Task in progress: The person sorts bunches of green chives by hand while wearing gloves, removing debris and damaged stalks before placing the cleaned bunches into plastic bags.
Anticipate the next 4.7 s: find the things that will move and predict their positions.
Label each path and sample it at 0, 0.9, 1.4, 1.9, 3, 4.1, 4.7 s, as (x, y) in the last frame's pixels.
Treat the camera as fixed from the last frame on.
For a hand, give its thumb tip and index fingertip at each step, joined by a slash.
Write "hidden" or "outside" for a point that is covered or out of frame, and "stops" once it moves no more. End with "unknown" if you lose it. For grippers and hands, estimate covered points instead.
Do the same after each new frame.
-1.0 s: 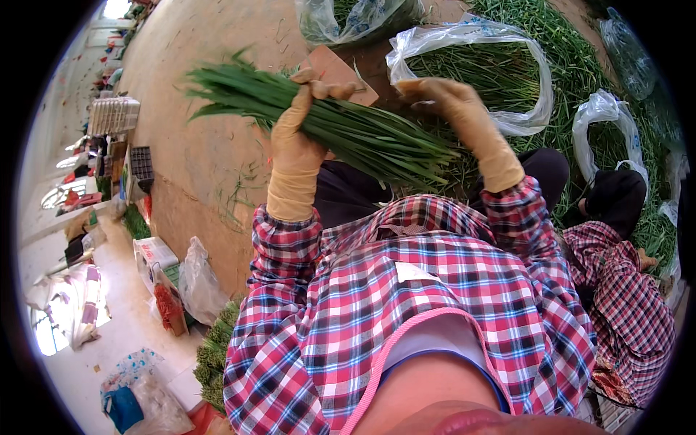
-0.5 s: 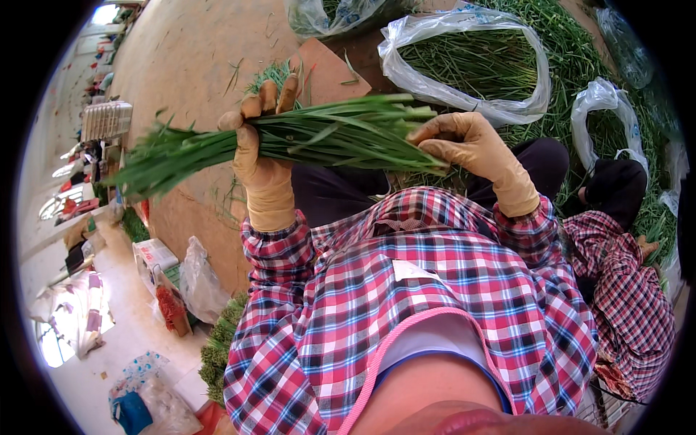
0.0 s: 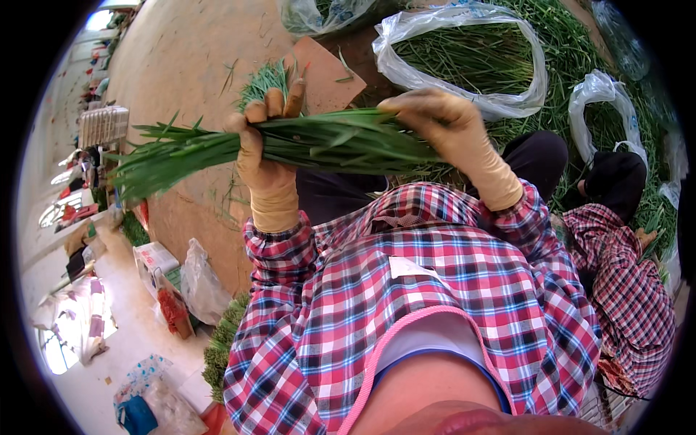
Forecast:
bunch of green chives: (291, 142) (296, 113) (304, 114) (285, 127) (291, 129) (318, 92) (393, 54)
left hand: (244, 133)/(238, 121) (211, 106)/(220, 106) (214, 113)/(224, 109) (183, 143)/(179, 140) (206, 124)/(209, 118) (296, 50)/(312, 49) (407, 159)/(408, 145)
right hand: (407, 118)/(393, 104) (409, 132)/(401, 128) (397, 149)/(383, 140) (458, 120)/(449, 110) (483, 157)/(480, 149) (399, 135)/(379, 94) (376, 97)/(367, 77)

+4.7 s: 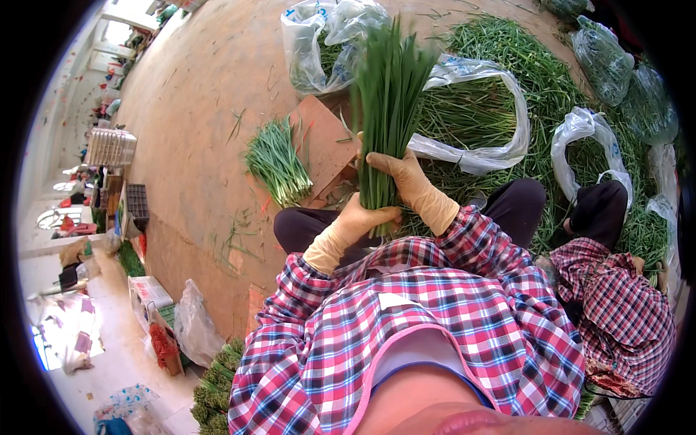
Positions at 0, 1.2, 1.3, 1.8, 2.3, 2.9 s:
bunch of green chives: (386, 120) (379, 200) (379, 201) (379, 209) (382, 211) (386, 216)
left hand: (397, 214)/(398, 201) (359, 282)/(366, 254) (365, 282)/(373, 250) (361, 286)/(370, 252) stops
right hand: (371, 159)/(363, 141) (409, 167)/(404, 156) (399, 176)/(397, 169) (391, 202)/(392, 197) (389, 199)/(386, 193) (404, 213)/(402, 201)

